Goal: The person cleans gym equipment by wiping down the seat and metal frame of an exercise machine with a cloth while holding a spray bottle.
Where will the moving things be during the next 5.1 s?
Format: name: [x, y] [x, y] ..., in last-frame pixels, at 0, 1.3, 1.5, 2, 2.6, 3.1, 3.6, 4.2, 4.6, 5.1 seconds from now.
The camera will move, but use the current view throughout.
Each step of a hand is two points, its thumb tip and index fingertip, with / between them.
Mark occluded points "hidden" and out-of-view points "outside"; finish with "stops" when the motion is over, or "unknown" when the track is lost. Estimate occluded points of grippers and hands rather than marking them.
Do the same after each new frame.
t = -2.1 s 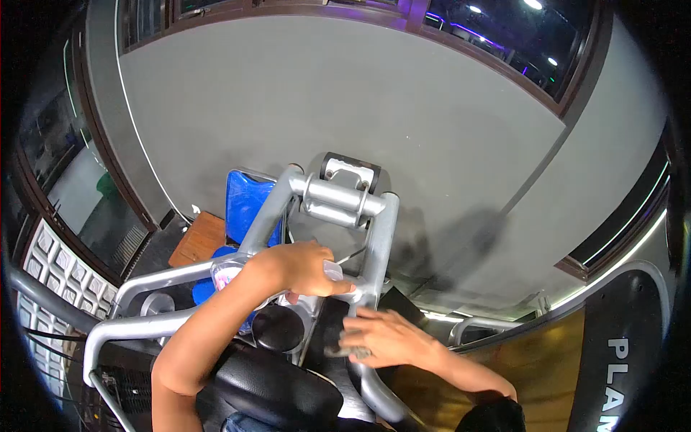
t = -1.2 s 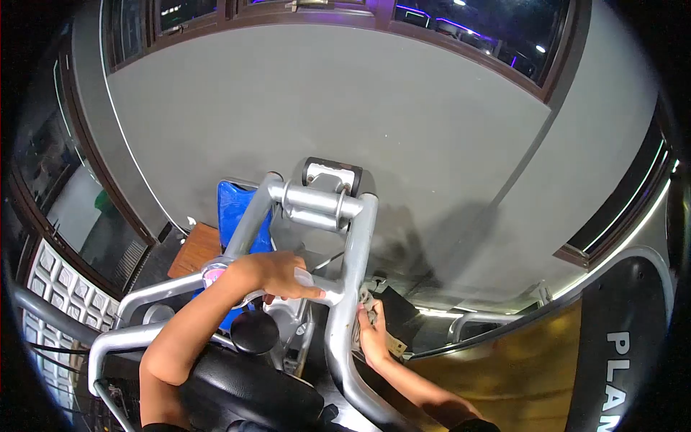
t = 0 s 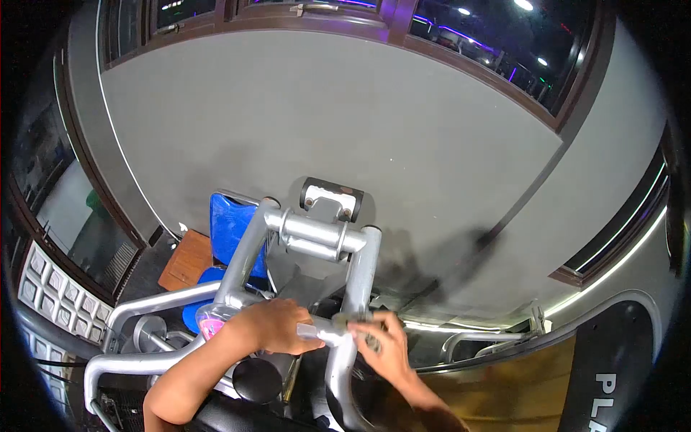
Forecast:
clear spray bottle with pink nozzle: [220, 322] [308, 331] [314, 316] [307, 284] [313, 270] stops
gray cleaning cloth: [358, 327] [377, 289] [370, 323] [377, 296] [379, 296] [366, 293] [341, 289] [373, 228] [375, 229] [382, 262]
left hand: [320, 344]/[302, 330] [341, 338]/[322, 332] [349, 323]/[328, 320] [372, 282]/[351, 282] [360, 264]/[350, 254] [356, 244]/[345, 245] [343, 235]/[340, 246] [345, 244]/[337, 252] stops
right hand: [356, 335]/[354, 323] [372, 292]/[370, 277] [359, 320]/[362, 309] [377, 280]/[376, 285] [373, 288]/[375, 285] [361, 290]/[361, 280] [353, 282]/[345, 278] [372, 227]/[372, 219] [364, 224]/[364, 222] [384, 239]/[376, 238]

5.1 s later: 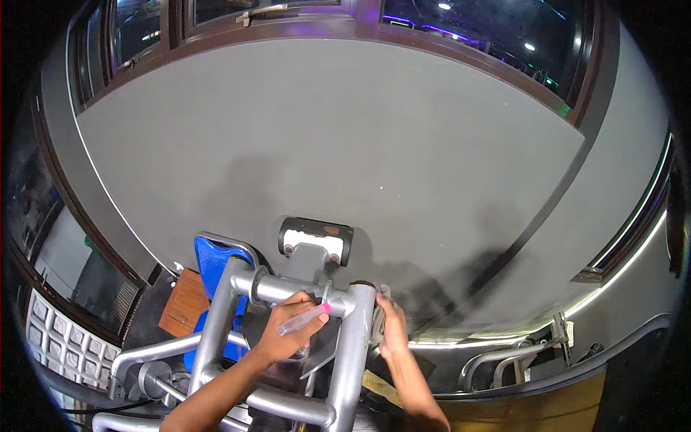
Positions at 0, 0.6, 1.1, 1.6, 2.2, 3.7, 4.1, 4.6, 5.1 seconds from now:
clear spray bottle with pink nozzle: [289, 348] [288, 353] [290, 347] [280, 354] [256, 363] [263, 342] [264, 339] [264, 340] [258, 338]
gray cleaning cloth: [379, 319] [379, 289] [362, 388] [355, 373] [353, 365] [342, 319] [328, 305] [328, 313] [311, 353]
left hand: [327, 316]/[321, 321] [326, 315]/[321, 321] [328, 318]/[318, 324] [314, 332]/[311, 341] [319, 345]/[318, 352] [278, 268]/[301, 294] [273, 267]/[302, 291] [276, 271]/[296, 299] [268, 267]/[287, 298]
right hand: [379, 292]/[371, 288] [374, 284]/[381, 278] [352, 388]/[357, 375] [350, 372]/[353, 361] [352, 369]/[356, 359] [339, 330]/[349, 296] [333, 321]/[330, 284] [323, 325]/[334, 300] [309, 349]/[325, 327]

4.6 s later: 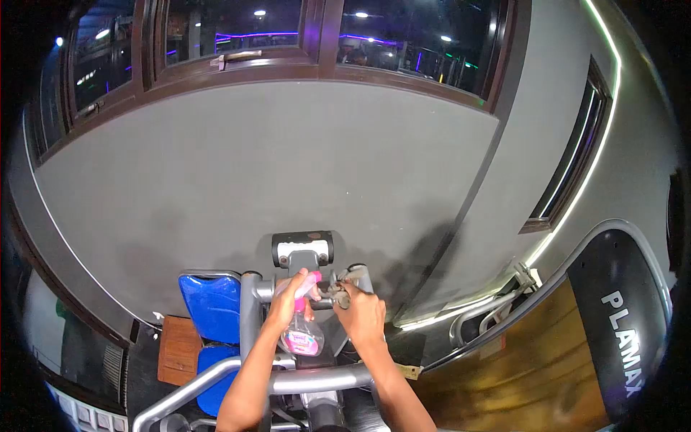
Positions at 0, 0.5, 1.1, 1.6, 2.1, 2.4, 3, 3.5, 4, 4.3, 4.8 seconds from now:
clear spray bottle with pink nozzle: [302, 326] [298, 326] [293, 324] [288, 330] [234, 323] [235, 357] [256, 363] [249, 352] [243, 352] [241, 357] [239, 357]
gray cleaning cloth: [341, 292] [336, 330] [336, 292] [339, 280] [284, 294] [318, 282] [290, 292] [326, 271] [267, 262] [262, 275] [280, 324]
left hand: [300, 265]/[316, 287] [294, 264]/[310, 287] [284, 260]/[305, 282] [275, 259]/[300, 279] [233, 251]/[248, 276] [223, 283]/[239, 302] [247, 290]/[262, 306] [239, 282]/[257, 295] [231, 282]/[249, 303] [230, 287]/[248, 310] [228, 289]/[249, 312]
right hand: [340, 302]/[343, 281] [334, 327]/[340, 307] [337, 310]/[338, 272] [325, 298]/[328, 267] [287, 301]/[284, 276] [322, 288]/[314, 270] [298, 296]/[288, 278] [331, 277]/[328, 259] [273, 276]/[269, 250] [273, 293]/[263, 275] [283, 328]/[266, 310]

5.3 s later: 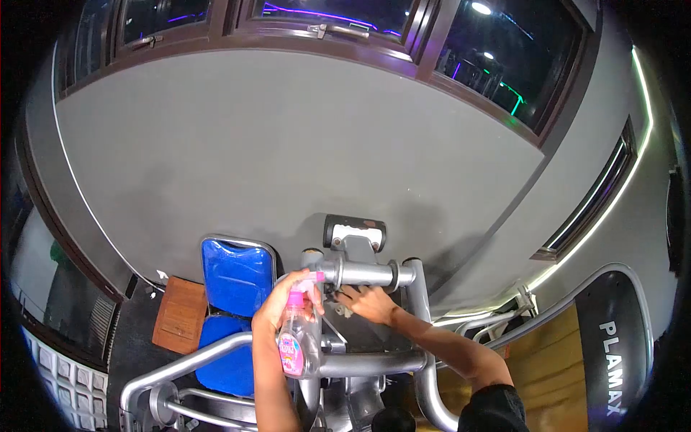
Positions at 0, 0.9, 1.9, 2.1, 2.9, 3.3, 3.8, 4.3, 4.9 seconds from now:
gray cleaning cloth: [344, 303] [350, 302] [361, 315] [354, 311] [360, 335] [342, 320] [341, 305] [363, 337] [332, 303]
right hand: [352, 301]/[340, 291] [359, 302]/[346, 290] [365, 318]/[363, 315] [351, 311]/[354, 312] [367, 339]/[365, 329] [352, 324]/[345, 319] [340, 314]/[338, 311] [358, 341]/[356, 327] [332, 309]/[330, 298]

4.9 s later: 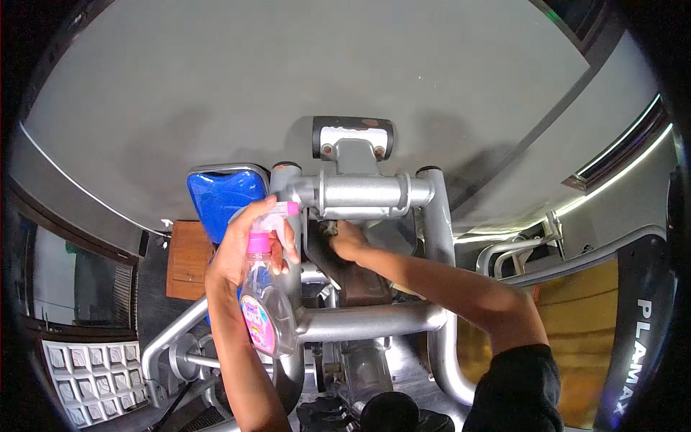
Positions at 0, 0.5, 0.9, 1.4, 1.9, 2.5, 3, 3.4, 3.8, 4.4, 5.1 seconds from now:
clear spray bottle with pink nozzle: [267, 300] [265, 301] [266, 303] [277, 301] [273, 302] [274, 310] [261, 403] [280, 411] [274, 414] [269, 417] [264, 403]
gray cleaning cloth: [329, 229] [326, 234] [347, 293] [397, 307] [339, 332] [364, 328] [405, 323] [342, 323] [412, 345] [354, 344] [345, 379]
left hand: [268, 189]/[285, 236] [268, 190]/[287, 239] [271, 192]/[287, 237] [280, 196]/[298, 221] [270, 193]/[293, 225] [275, 204]/[296, 226] [272, 314]/[289, 328] [310, 341]/[317, 355] [344, 371]/[321, 376] [325, 366]/[315, 388] [306, 348]/[314, 366]
right hand: [329, 238]/[328, 222] [332, 245]/[329, 225] [344, 303]/[335, 286] [406, 314]/[394, 294] [351, 339]/[324, 314] [384, 342]/[349, 326] [412, 356]/[403, 353] [343, 365]/[331, 356] [428, 358]/[411, 350] [383, 355]/[353, 345] [361, 386]/[334, 386]

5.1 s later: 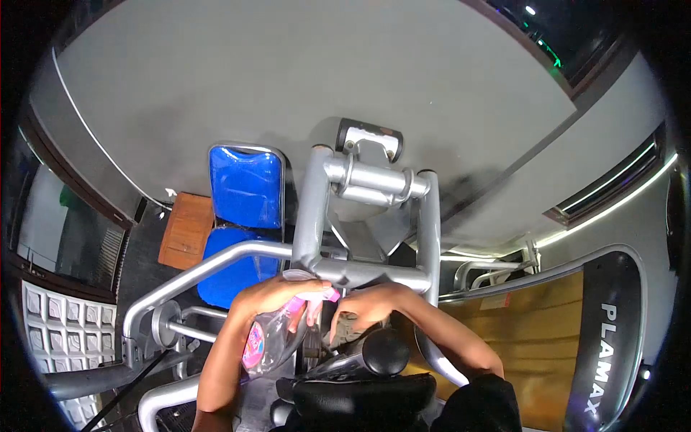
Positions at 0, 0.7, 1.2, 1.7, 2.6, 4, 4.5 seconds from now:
clear spray bottle with pink nozzle: [275, 335] [272, 338] [274, 340] [273, 339] [243, 314] [270, 224] [242, 220]
gray cleaning cloth: [343, 328] [379, 359] [385, 339] [403, 328] [384, 256] [359, 158] [327, 151]
left hand: [326, 280]/[324, 305] [328, 285]/[326, 302] [327, 283]/[313, 313] [330, 286]/[320, 309] [251, 233]/[274, 248] [294, 158]/[295, 180] [270, 155]/[277, 169]
right hand: [358, 336]/[332, 336] [398, 377]/[368, 363] [401, 351]/[372, 335] [415, 343]/[396, 323] [396, 271]/[379, 247] [356, 165]/[362, 142] [334, 169]/[328, 141]

